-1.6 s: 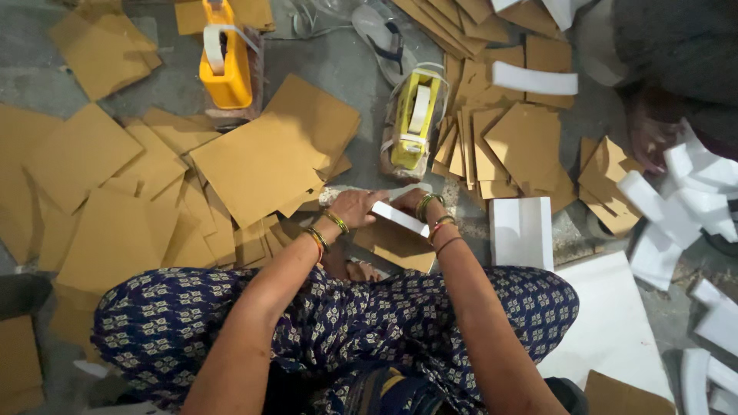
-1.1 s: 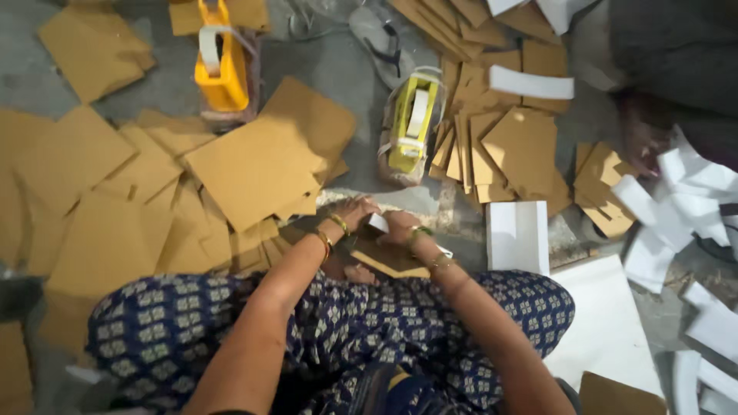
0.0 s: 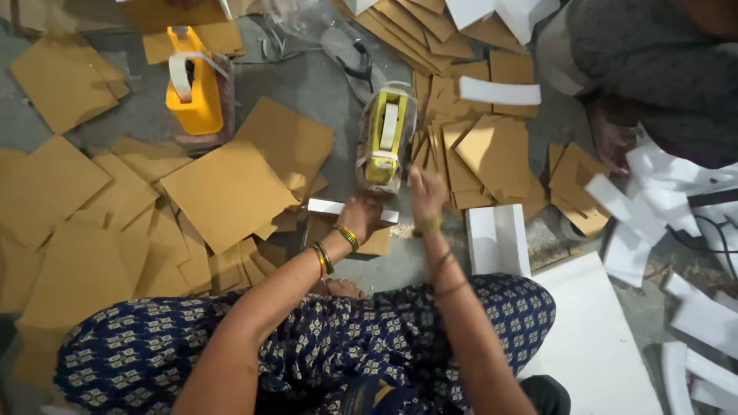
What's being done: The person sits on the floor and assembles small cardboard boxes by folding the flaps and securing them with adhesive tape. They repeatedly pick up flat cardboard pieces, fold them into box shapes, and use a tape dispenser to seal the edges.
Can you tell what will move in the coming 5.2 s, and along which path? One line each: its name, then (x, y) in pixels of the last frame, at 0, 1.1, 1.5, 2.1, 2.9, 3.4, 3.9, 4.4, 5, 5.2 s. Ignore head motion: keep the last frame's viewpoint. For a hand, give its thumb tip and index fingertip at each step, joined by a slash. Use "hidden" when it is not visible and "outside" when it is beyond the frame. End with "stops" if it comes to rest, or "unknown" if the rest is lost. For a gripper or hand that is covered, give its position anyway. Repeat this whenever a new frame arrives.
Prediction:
white foam and brown cardboard box: (351, 225) (353, 217) (347, 223) (346, 235) (382, 231) (387, 225) (388, 222) (379, 234) (377, 242) (374, 248)
left hand: (388, 224)/(373, 213) (384, 220)/(380, 198) (358, 206)/(366, 198) (370, 245)/(381, 223) (355, 216)/(357, 205) (362, 212)/(365, 202) (369, 216)/(365, 201) (353, 209)/(355, 207) (355, 234)/(365, 209) (355, 238)/(368, 218)
right hand: (413, 168)/(413, 175) (394, 223)/(396, 223) (387, 180)/(388, 180) (381, 223)/(384, 223) (400, 195)/(412, 181) (394, 221)/(377, 213) (365, 222)/(369, 219) (375, 174)/(373, 175) (368, 207)/(367, 212) (376, 225)/(380, 225)

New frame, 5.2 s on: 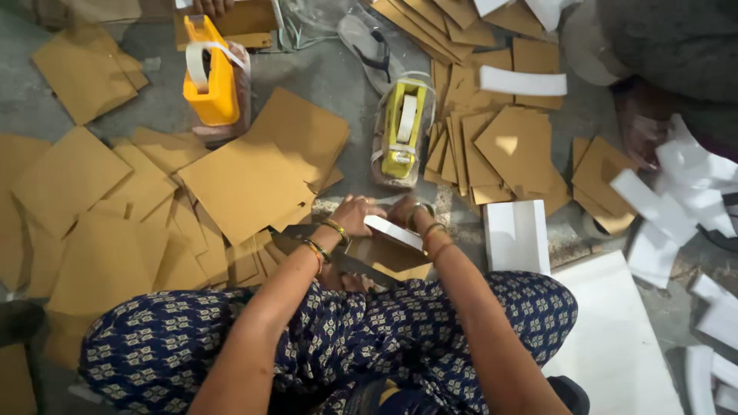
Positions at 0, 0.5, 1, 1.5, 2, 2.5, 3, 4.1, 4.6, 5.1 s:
white foam and brown cardboard box: (390, 244) (400, 250) (458, 187) hidden hidden hidden hidden hidden hidden hidden
folded white foam piece: (517, 236) (517, 236) (517, 236) (517, 236) (538, 244) (414, 229) (388, 230) (377, 245) (377, 245) (378, 228)
square brown cardboard sheet: (244, 189) (244, 189) (244, 189) (242, 171) (244, 177) (235, 178) (233, 145) (333, 212) (382, 183) (455, 182)
square brown cardboard sheet: hidden hidden hidden hidden hidden hidden hidden (348, 195) (250, 166) (227, 210)
left hand: (371, 234)/(385, 214) (373, 242)/(380, 218) (321, 253)/(331, 224) (296, 197)/(277, 169) (276, 201)/(274, 182) (270, 217)/(268, 195) (209, 120)/(201, 123) (359, 206)/(359, 171) (210, 125)/(208, 101) (363, 201)/(355, 190)
right hand: (392, 221)/(396, 221) (424, 264)/(425, 242) (475, 165)/(472, 142) (465, 71)/(461, 52) (500, 223)/(533, 198) (415, 248)/(418, 237) (350, 239)/(357, 203) (378, 182)/(336, 183) (452, 169)/(456, 189) (499, 174)/(498, 178)

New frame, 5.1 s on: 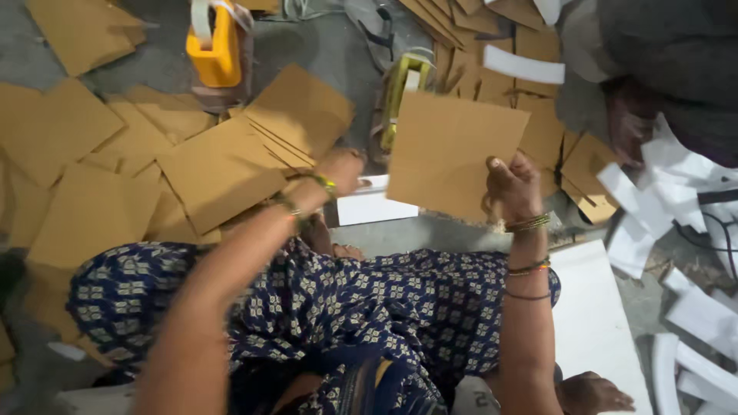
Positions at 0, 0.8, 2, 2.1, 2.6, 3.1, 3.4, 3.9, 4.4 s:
folded white foam piece: (376, 201) (396, 218) (377, 201) (376, 201) (384, 199) (385, 197) (386, 196) (390, 194) (398, 185)
square brown cardboard sheet: (454, 156) (385, 178) hidden hidden hidden hidden hidden hidden hidden
brown cardboard sheet: (538, 135) (538, 135) (538, 135) (538, 135) (538, 135) (537, 124) (523, 127) (554, 112) (554, 112)
left hand: (359, 180)/(352, 170) (377, 204)/(381, 200) (355, 163)/(348, 174) (371, 177)/(362, 179) (373, 195)/(376, 187) (375, 194)/(377, 184) stops
right hand: (494, 158)/(493, 162) (386, 171)/(386, 161) (393, 202)/(394, 185) (393, 201)/(394, 184) (480, 158)/(489, 147) (570, 166)/(571, 162) (519, 188)/(534, 170) (526, 171)/(528, 154) (529, 142)/(534, 132)

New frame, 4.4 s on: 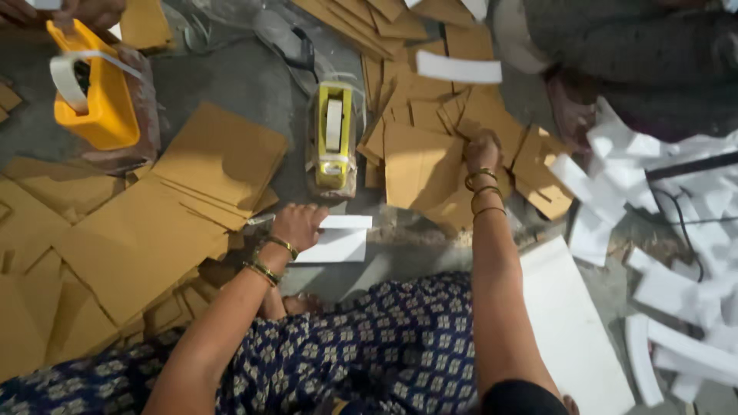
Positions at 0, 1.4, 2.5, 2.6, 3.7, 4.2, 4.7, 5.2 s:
folded white foam piece: (331, 236) (328, 240) (290, 250) (287, 247) (328, 223) (330, 224) (324, 225) (331, 219)
creased brown cardboard sheet: (423, 167) (401, 181) (337, 241) (333, 242) (329, 249) (329, 248) (323, 249) (330, 244)
left hand: (319, 233)/(321, 217) (318, 233)/(320, 219) (325, 227)/(339, 222) (317, 223)/(338, 214) (317, 229)/(330, 212) (319, 236)/(321, 218) (260, 204)/(271, 199) (290, 205)/(296, 211)
right hand: (473, 153)/(477, 142) (406, 214)/(416, 196) (324, 269)/(318, 247) (320, 270)/(316, 249) (387, 225)/(395, 215) (374, 218)/(364, 207) (354, 228)/(356, 215) (351, 230)/(357, 217)

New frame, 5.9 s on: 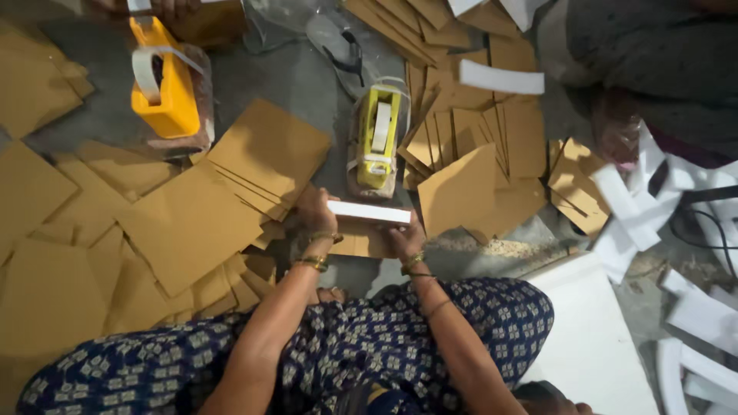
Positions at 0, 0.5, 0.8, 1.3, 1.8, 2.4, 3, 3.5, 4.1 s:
folded white foam piece: (368, 214) (365, 225) (361, 230) (367, 218) (365, 214) (351, 219) stops
creased brown cardboard sheet: (364, 237) (362, 251) (358, 255) (367, 243) (366, 241) (355, 246) stops
left hand: (323, 192)/(333, 200) (324, 202)/(327, 215) (318, 213)/(329, 220) (382, 233)/(375, 208) (372, 228)/(374, 202) (357, 230)/(364, 209) (359, 228)/(358, 210) (375, 234)/(357, 210) (352, 211)/(352, 210)
right hand: (387, 225)/(394, 209) (380, 239)/(389, 222) (381, 240)/(390, 225) (385, 223)/(393, 212) (387, 222)/(394, 210) (390, 164)/(393, 167) (384, 247)/(383, 249) (379, 234)/(382, 233) (381, 187)/(378, 191)

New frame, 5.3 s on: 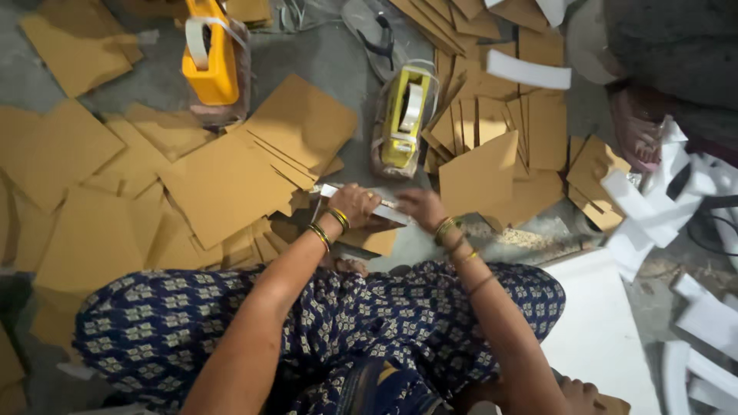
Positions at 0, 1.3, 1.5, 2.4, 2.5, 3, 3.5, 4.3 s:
folded white foam piece: (366, 205) (401, 192) (411, 195) (410, 191) (408, 187) (412, 198) (410, 196) (403, 208)
creased brown cardboard sheet: (366, 235) (401, 217) (407, 223) (403, 217) (400, 215) (397, 220) (395, 217) (398, 231)
left hand: (373, 208)/(375, 202) (374, 189)/(380, 173) (373, 188)/(380, 172) (382, 192)/(380, 176) (377, 193)/(376, 173) (380, 195)/(381, 177) (383, 194)/(374, 179) (371, 198)/(384, 186)
right hand: (399, 207)/(403, 194) (414, 152)/(410, 152) (382, 215)/(379, 215) (398, 204)/(397, 207) (402, 190)/(401, 192) (397, 153)/(397, 157) (393, 149)/(395, 158) (391, 180)/(388, 183)

